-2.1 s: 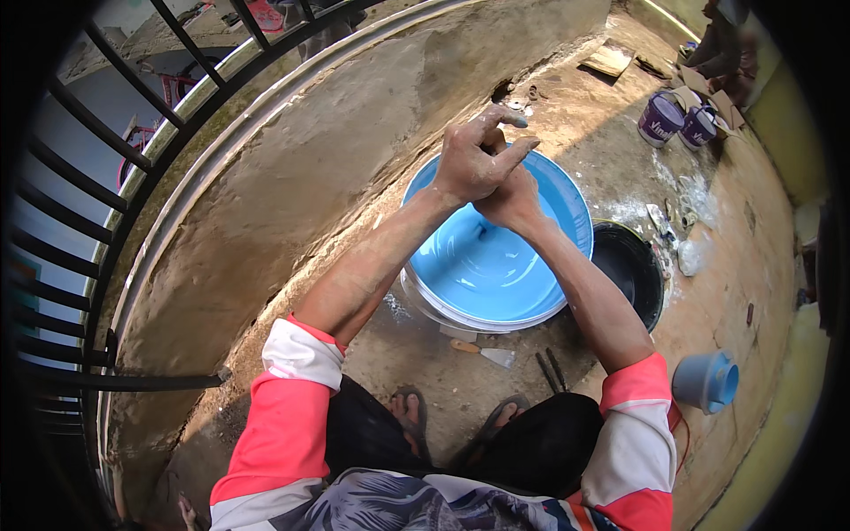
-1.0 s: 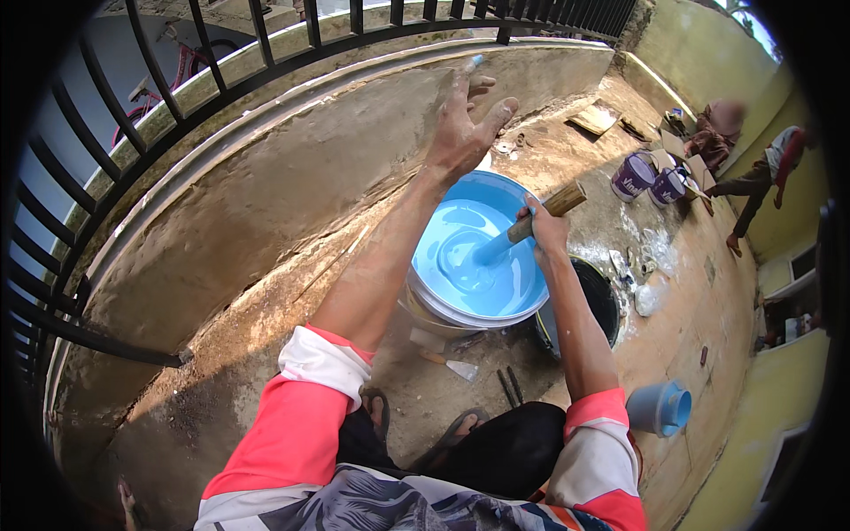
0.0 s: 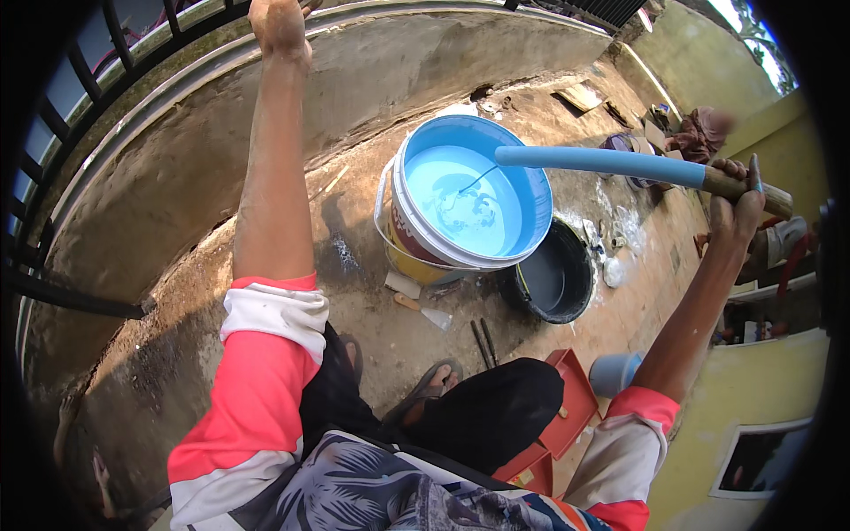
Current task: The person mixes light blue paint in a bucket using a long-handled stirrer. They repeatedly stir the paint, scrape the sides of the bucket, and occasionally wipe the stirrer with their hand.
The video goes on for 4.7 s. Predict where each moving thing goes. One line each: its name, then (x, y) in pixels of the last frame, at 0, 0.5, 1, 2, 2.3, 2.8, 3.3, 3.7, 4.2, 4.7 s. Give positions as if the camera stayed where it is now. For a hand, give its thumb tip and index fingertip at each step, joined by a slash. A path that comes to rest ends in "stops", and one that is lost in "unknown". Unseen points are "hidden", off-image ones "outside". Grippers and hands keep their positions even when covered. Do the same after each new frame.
bamboo stirring stick coated in blue paint: (644, 166) (647, 155) (646, 151) (632, 143) (632, 143) (624, 142) (615, 144) (616, 146) (619, 147) (641, 145)
left hand: outside (299, 72)/(301, 79) (310, 136)/(309, 144) (307, 152)/(305, 161) (306, 152)/(304, 162) (335, 125)/(332, 134) (421, 122)/(415, 127) (416, 126)/(414, 133) stops
right hand: (751, 159)/(744, 171) (752, 133)/(745, 145) (746, 128)/(739, 139) (753, 117)/(749, 129) (752, 112)/(748, 121) (744, 109)/(737, 121) (732, 106)/(730, 117) (732, 113)/(730, 123) (735, 117)/(730, 131) (756, 133)/(750, 145)

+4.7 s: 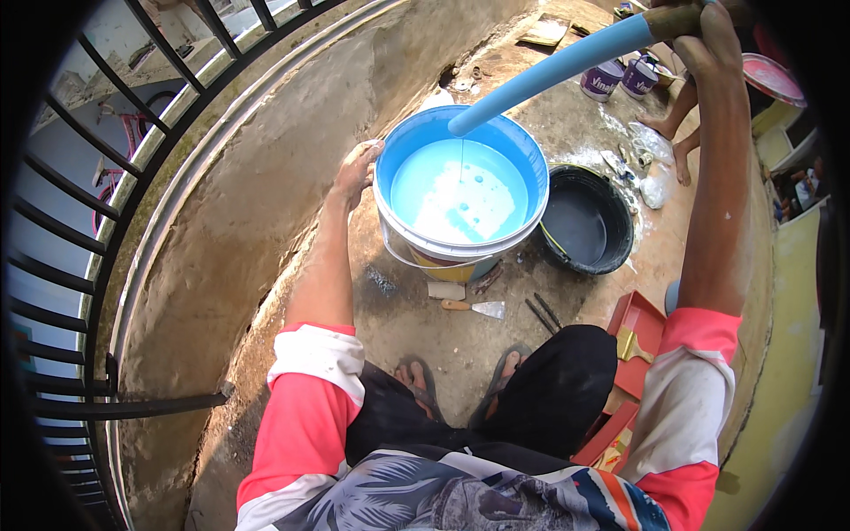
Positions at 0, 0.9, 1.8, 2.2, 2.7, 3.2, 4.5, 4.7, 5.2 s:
bamboo stirring stick coated in blue paint: (591, 52) (615, 49) (604, 49) (603, 53) (595, 55) (588, 66) (535, 135) (550, 122) (579, 85)

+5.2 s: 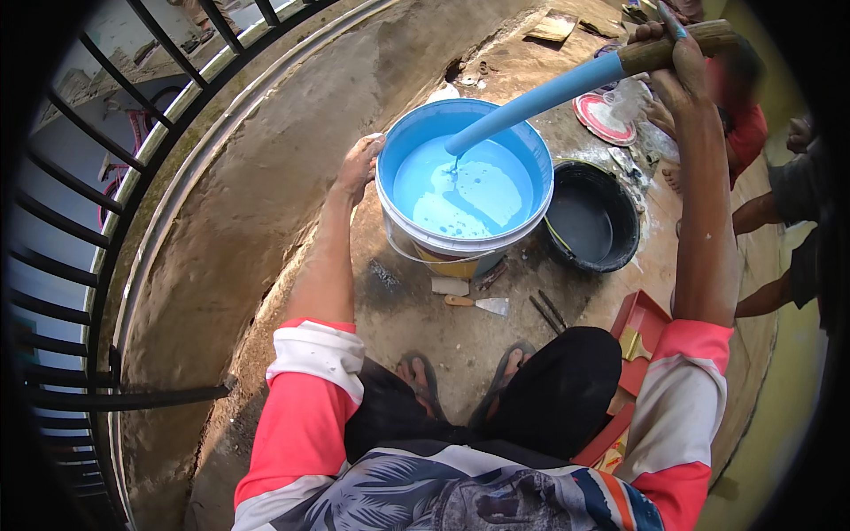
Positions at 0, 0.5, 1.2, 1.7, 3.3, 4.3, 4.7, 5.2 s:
bamboo stirring stick coated in blue paint: (584, 78) (579, 62) (582, 56) (582, 54) (447, 143) (417, 162) (446, 169) (441, 165)
left hand: (383, 139)/(386, 140) (379, 138)/(383, 140) (382, 138)/(385, 139) (382, 137)/(385, 139) (387, 140)/(385, 133) (451, 76)/(448, 83) (431, 75)/(427, 75) (474, 79)/(464, 71)
right hand: (662, 11)/(658, 22) outside outside outside (420, 128)/(432, 126) (395, 147)/(399, 139) (403, 151)/(412, 151) (412, 138)/(411, 137)

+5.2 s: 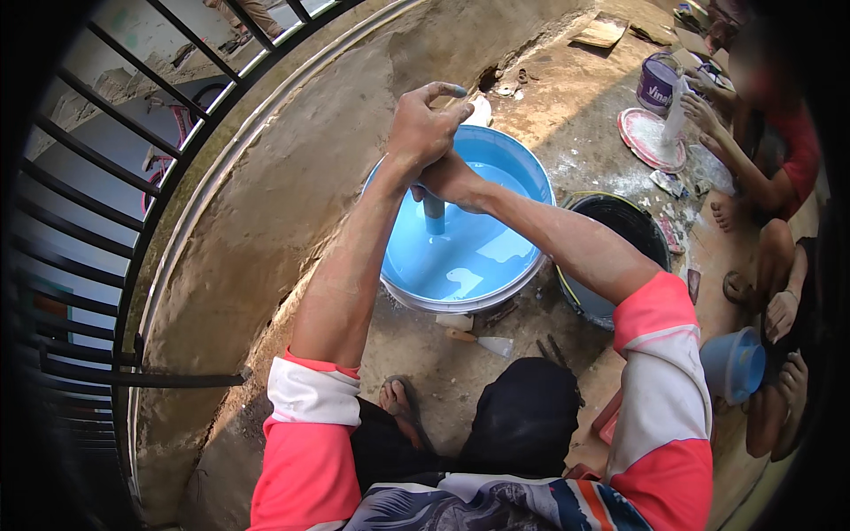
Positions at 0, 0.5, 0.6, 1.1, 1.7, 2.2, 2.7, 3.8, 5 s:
bamboo stirring stick coated in blue paint: (433, 206) (428, 207) (439, 207) (430, 213) (456, 204) (414, 201) (471, 212) (436, 218) (442, 206)
left hand: (471, 105)/(464, 94) (461, 105)/(456, 91) (445, 100)/(440, 92) (431, 107)/(427, 92) (446, 107)/(442, 95) (448, 108)/(439, 87) (475, 108)/(467, 93) (464, 114)/(454, 96) (440, 121)/(434, 110)
right hand: (405, 173)/(407, 170) (407, 169)/(408, 164) (405, 177)/(408, 176) (400, 185)/(402, 178) (419, 177)/(418, 163) (403, 178)/(399, 166) (440, 175)/(437, 164) (415, 185)/(414, 177) (414, 178)/(407, 159)

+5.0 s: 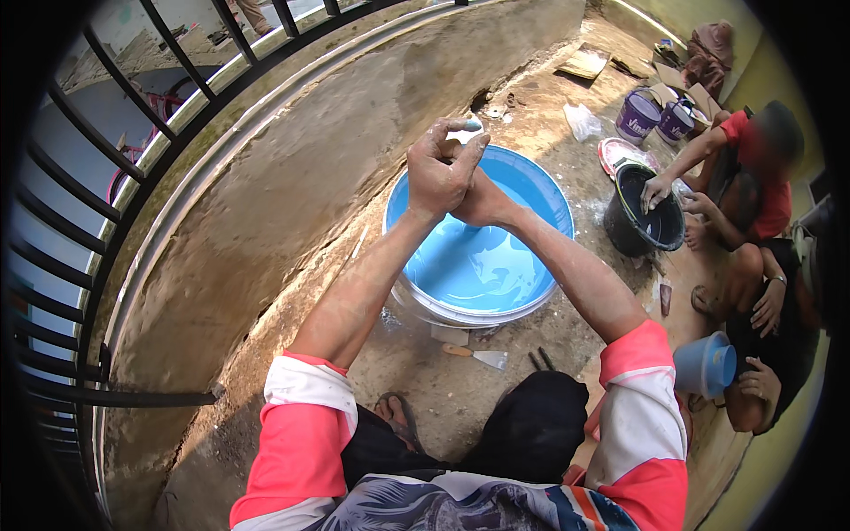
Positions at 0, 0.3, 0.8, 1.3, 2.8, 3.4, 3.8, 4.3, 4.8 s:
bamboo stirring stick coated in blue paint: (469, 223) (458, 237) (469, 226) (440, 222) (476, 223) (489, 217) (456, 226) (471, 169) (488, 222)
left hand: (484, 142)/(477, 130) (491, 137)/(480, 124) (508, 138)/(502, 118) (496, 132)/(488, 119) (526, 140)/(513, 121) (521, 137)/(516, 120) (519, 145)/(514, 126) (509, 142)/(506, 123) (509, 131)/(502, 118)
right hand: (436, 193)/(430, 174) (430, 205)/(428, 194) (431, 181)/(438, 152) (425, 192)/(424, 180) (441, 188)/(444, 162) (461, 179)/(462, 155) (442, 200)/(443, 188) (444, 187)/(446, 161) (455, 200)/(459, 196)

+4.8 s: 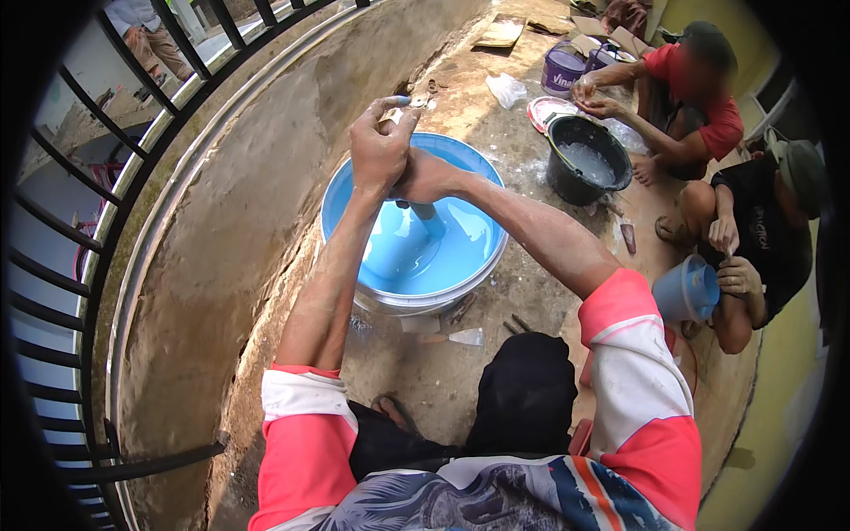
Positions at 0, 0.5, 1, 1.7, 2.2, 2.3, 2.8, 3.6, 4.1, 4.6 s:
bamboo stirring stick coated in blue paint: (420, 207) (385, 225) (400, 176) (391, 152) (417, 207) (393, 169) (422, 210) (393, 177) (412, 219) (372, 224)
left hand: (417, 115)/(409, 105) (409, 119)/(397, 109) (425, 124)/(411, 109) (417, 126)/(403, 108) (406, 125)/(393, 109) (419, 127)/(406, 108) (420, 118)/(409, 109) (400, 117)/(393, 112) (410, 122)/(399, 118) (407, 131)/(395, 118)
right hand: (385, 194)/(389, 190) (359, 201)/(360, 197) (366, 182)/(369, 160) (367, 191)/(368, 179) (378, 191)/(379, 179) (373, 185)/(373, 171) (392, 198)/(394, 195) (377, 183)/(379, 170) (374, 201)/(374, 198) (347, 201)/(346, 185)

